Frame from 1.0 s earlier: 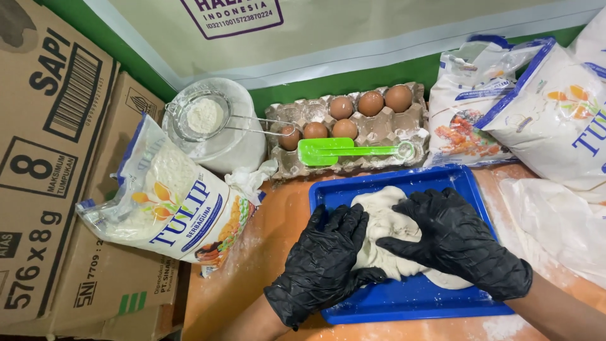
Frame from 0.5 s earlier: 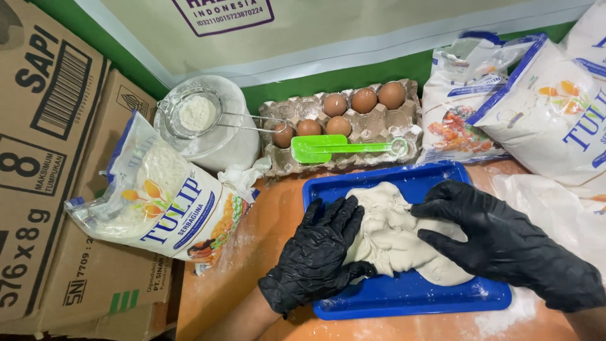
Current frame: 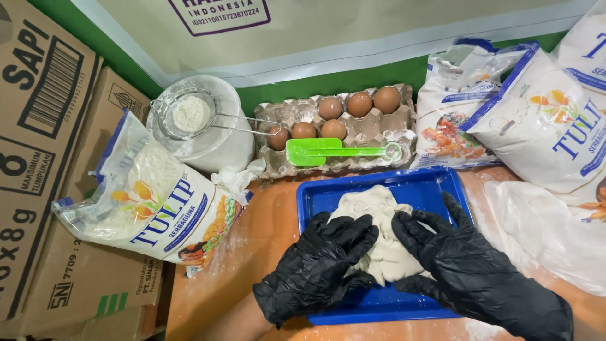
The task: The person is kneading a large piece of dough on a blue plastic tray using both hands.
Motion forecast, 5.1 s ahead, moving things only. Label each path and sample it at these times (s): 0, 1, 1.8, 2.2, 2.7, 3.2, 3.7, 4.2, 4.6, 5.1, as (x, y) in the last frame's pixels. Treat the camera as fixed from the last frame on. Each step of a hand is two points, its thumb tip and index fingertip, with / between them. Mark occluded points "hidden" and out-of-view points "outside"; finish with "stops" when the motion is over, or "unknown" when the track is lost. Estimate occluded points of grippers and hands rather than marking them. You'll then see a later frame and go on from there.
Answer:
left hand: (369, 278)/(373, 233) (380, 301)/(382, 244) (374, 278)/(382, 249) (378, 261)/(370, 232) (390, 290)/(391, 225) (388, 287)/(387, 230) (340, 258)/(348, 242) (347, 244)/(351, 241) (361, 258)/(355, 244) (364, 256)/(371, 230)
right hand: (400, 288)/(394, 220) (386, 228)/(386, 202) (402, 276)/(391, 260) (395, 246)/(385, 226) (426, 256)/(411, 216) (404, 260)/(401, 208) (422, 249)/(419, 236) (404, 250)/(418, 249) (397, 250)/(385, 213) (388, 248)/(385, 232)

